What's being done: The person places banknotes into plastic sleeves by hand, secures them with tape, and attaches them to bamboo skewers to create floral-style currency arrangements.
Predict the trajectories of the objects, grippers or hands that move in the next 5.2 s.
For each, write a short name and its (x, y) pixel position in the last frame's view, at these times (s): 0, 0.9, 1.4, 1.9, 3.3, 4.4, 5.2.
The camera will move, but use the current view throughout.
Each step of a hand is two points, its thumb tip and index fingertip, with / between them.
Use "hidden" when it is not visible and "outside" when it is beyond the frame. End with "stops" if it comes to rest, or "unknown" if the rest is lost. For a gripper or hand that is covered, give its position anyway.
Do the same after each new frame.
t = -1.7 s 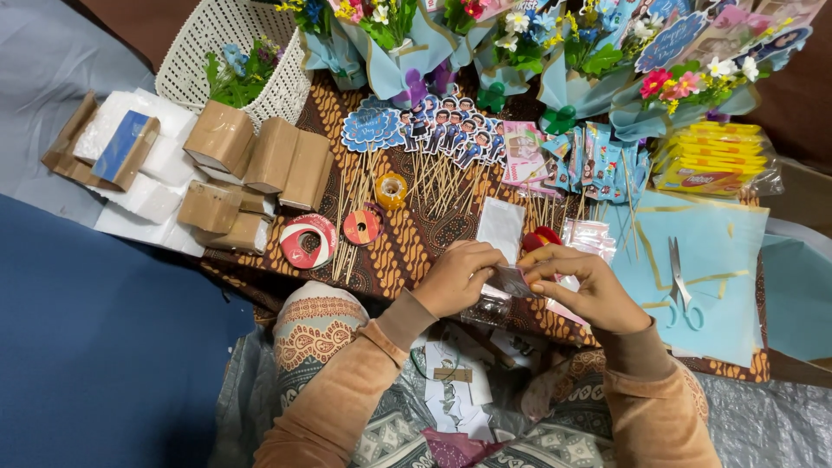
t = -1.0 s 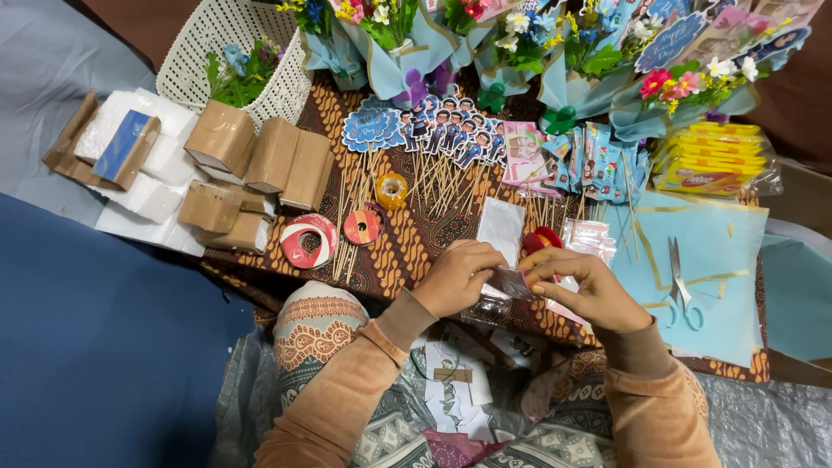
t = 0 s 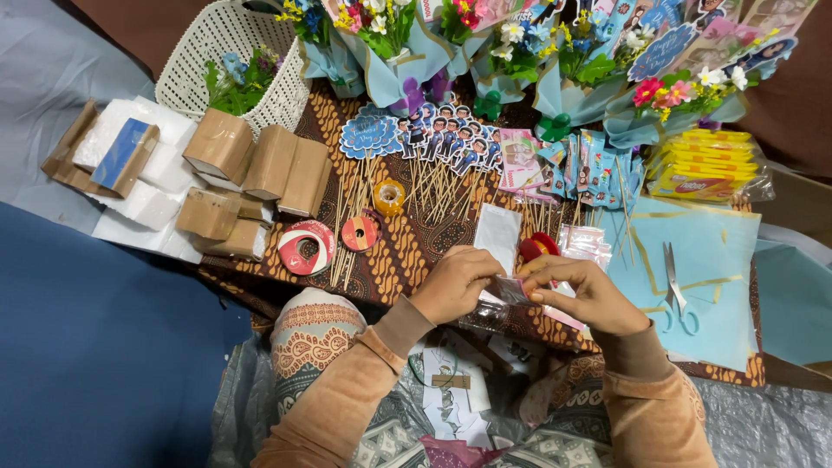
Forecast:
pink banknote in clear sleeve: (507, 290) (507, 287) (495, 278) (412, 264) stops
pink banknote: hidden hidden hidden (536, 242) (601, 252) (589, 253) (579, 259)
left hand: (487, 279)/(505, 276) (488, 280)/(497, 279) (489, 302)/(501, 240) (454, 274)/(439, 207) (474, 340)/(499, 296) (483, 297)/(482, 300) (482, 283)/(483, 275)
right hand: (529, 296)/(517, 292) (529, 283)/(522, 286) (513, 277)/(512, 282) (586, 233)/(579, 247) (626, 240)/(660, 195) (614, 239)/(626, 207) (607, 244)/(618, 212)

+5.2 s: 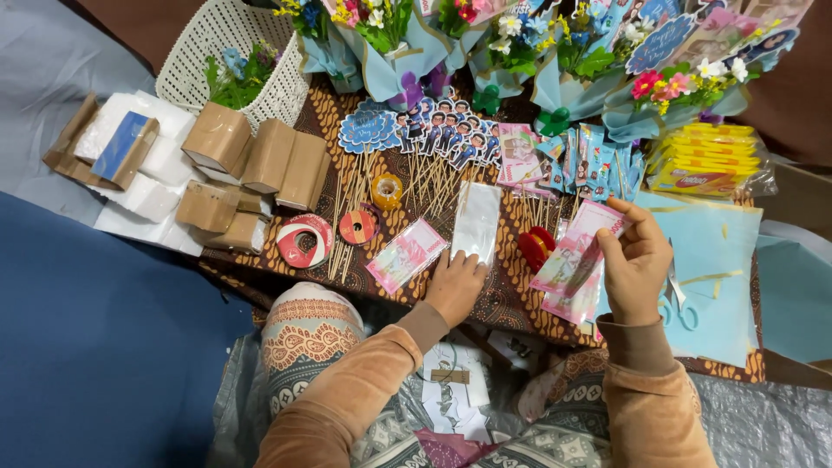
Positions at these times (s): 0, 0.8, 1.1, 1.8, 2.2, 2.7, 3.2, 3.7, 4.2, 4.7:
pink banknote: (576, 248) (574, 248) (574, 255) (512, 309) (515, 316) (525, 338) (543, 307) (553, 303) (547, 313) (550, 322)
clear plastic sleeve: (474, 227) (483, 224) (496, 219) (486, 236) (472, 250) (424, 320) (466, 272) (477, 253) (467, 274) (455, 311)
left hand: (480, 274)/(481, 266) (486, 265)/(489, 263) (495, 257)/(490, 260) (500, 260)/(492, 263) (476, 248)/(478, 253) (490, 269)/(499, 244) (501, 250)/(501, 256) (505, 255)/(501, 255) (472, 235)/(512, 237) (506, 291)/(513, 292)
right hand: (603, 233)/(614, 202) (599, 233)/(608, 206) (595, 234)/(600, 200) (500, 272)/(499, 264) (497, 279)/(488, 249) (498, 297)/(492, 296) (529, 266)/(523, 247) (543, 264)/(544, 235) (531, 274)/(527, 269) (531, 283)/(524, 288)

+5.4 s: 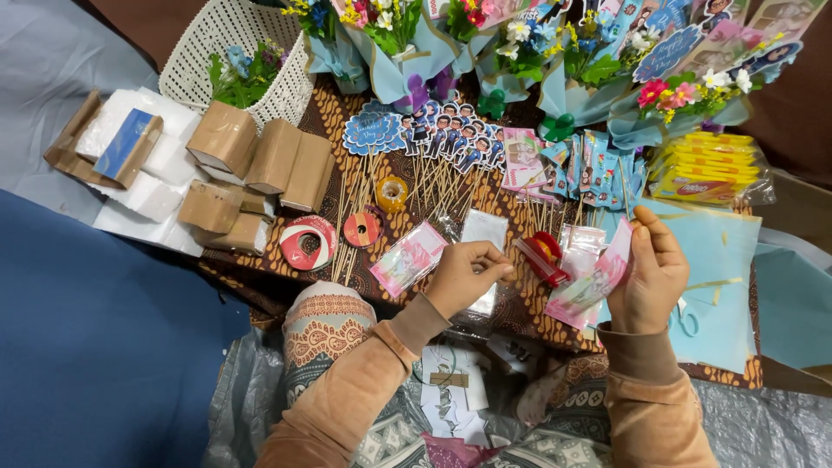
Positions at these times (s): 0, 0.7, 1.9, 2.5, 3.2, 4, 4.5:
pink banknote: (594, 277) (558, 246) (557, 243) (550, 253) (551, 258) (547, 265) (532, 276)
clear plastic sleeve: (501, 279) (501, 310) (485, 306) (480, 315) (487, 314) (498, 313) (500, 313)
left hand: (508, 270)/(506, 270) (521, 290)/(518, 288) (511, 269)/(510, 268) (516, 275)/(512, 274) (523, 283)/(518, 283) (519, 289)/(516, 280) (515, 293)/(517, 277)
right hand: (638, 231)/(641, 210) (564, 242)/(583, 217) (585, 234)/(598, 234) (571, 239)/(582, 236) (585, 243)/(594, 233) (552, 262)/(589, 201) (535, 270)/(558, 211)

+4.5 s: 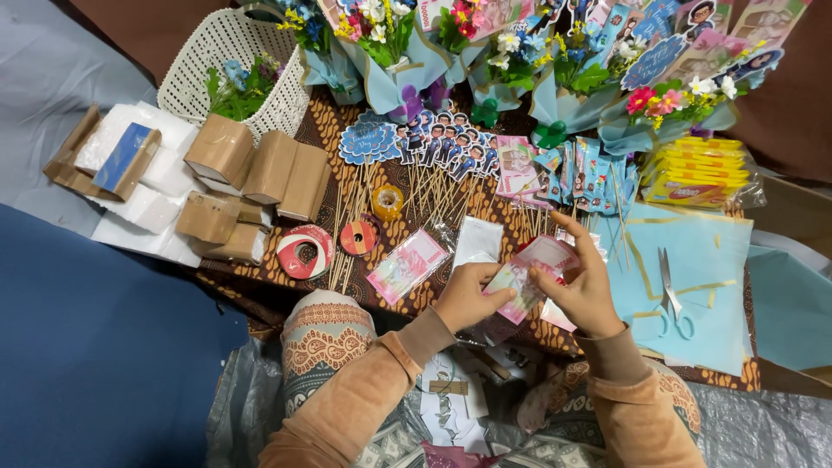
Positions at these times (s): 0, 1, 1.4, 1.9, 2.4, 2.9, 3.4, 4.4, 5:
pink banknote: (528, 278) (507, 293) (498, 300) (503, 299) (503, 303) (506, 304) (504, 299) stops
clear plastic sleeve: (498, 316) (500, 304) (496, 304) (500, 303) (502, 306) (504, 306) (503, 301) stops
right hand: (530, 272)/(551, 214) (533, 264)/(531, 260) (526, 269)/(523, 266) (532, 269)/(529, 272) (532, 280)/(528, 284) (536, 287)/(534, 283) (531, 274)/(530, 278) (534, 267)/(533, 269) (532, 266)/(531, 270)

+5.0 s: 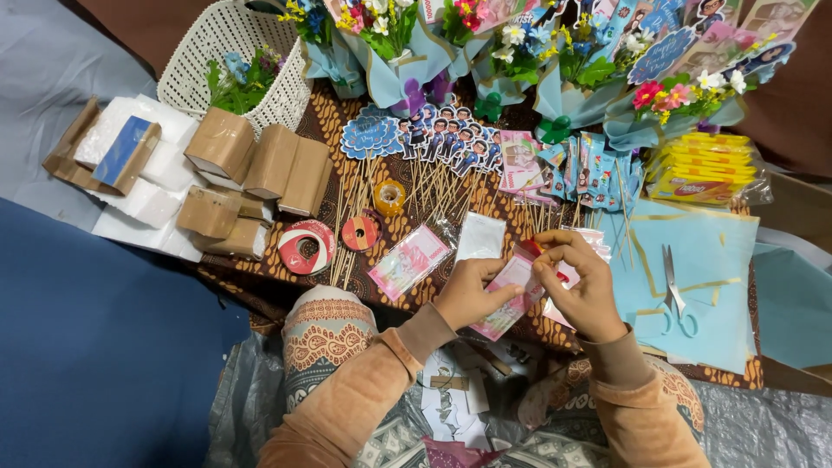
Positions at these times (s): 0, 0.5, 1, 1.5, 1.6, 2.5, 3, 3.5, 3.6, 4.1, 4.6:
right hand: (536, 264)/(534, 268) (535, 267)/(531, 274) (538, 279)/(537, 276) (542, 276)/(540, 274) (543, 275)/(541, 273) (535, 284)/(538, 272) (533, 276)/(529, 272) (525, 285)/(525, 273) (525, 283)/(524, 273) stops

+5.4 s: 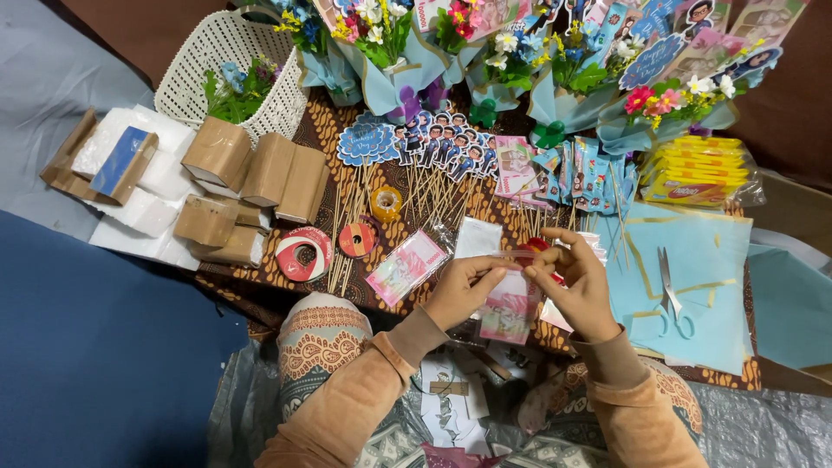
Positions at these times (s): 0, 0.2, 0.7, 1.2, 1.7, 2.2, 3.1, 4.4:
pink banknote: (507, 304) (510, 306) (502, 312) (509, 307) (507, 302) (510, 301) (462, 259) (488, 295)
clear plastic sleeve: (507, 299) (509, 300) (504, 308) (509, 305) (507, 301) (510, 299) (462, 259) (489, 292)
left hand: (502, 271)/(514, 273) (499, 269)/(509, 264) (508, 279)/(511, 273) (506, 285)/(518, 282) (505, 289)/(512, 287) (511, 283)/(512, 286) (442, 229)/(452, 229) (485, 250)/(494, 250)
right hand: (529, 272)/(542, 231) (524, 282)/(530, 236) (533, 270)/(538, 254) (515, 277)/(513, 274) (517, 277)/(517, 281) (532, 274)/(525, 278) (519, 307)/(508, 313) (539, 281)/(539, 258)

